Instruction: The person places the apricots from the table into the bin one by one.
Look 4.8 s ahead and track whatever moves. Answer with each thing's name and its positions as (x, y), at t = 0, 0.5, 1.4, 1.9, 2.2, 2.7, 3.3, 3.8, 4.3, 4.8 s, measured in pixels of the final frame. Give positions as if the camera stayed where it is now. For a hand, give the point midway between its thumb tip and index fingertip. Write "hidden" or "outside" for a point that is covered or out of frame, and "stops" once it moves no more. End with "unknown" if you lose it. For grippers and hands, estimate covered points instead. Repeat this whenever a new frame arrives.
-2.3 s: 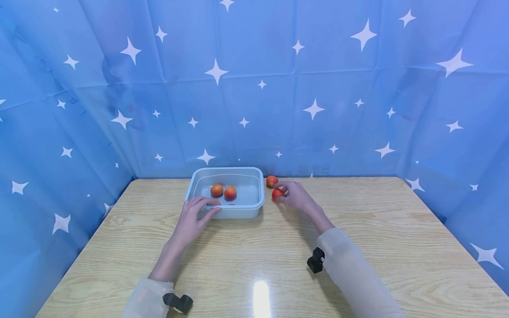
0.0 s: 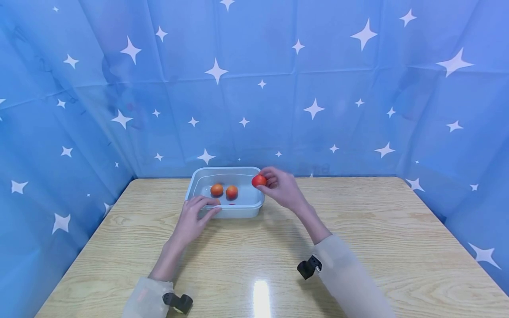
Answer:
red-orange apricot: (259, 182) (248, 186) stops
right hand: (264, 182) (253, 187) (252, 184) (259, 177) (265, 173) (271, 172) (275, 173) (276, 178) (273, 179) (277, 182)

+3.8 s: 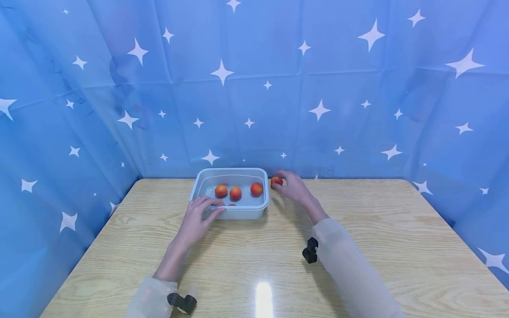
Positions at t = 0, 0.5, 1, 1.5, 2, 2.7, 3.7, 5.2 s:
orange-red apricot with yellow patch: (276, 183) (276, 183) (278, 185) (282, 188) (282, 187) (283, 182) (269, 181) (243, 192)
right hand: (281, 179) (277, 180) (281, 184) (285, 188) (286, 186) (287, 181) (272, 181) (261, 184)

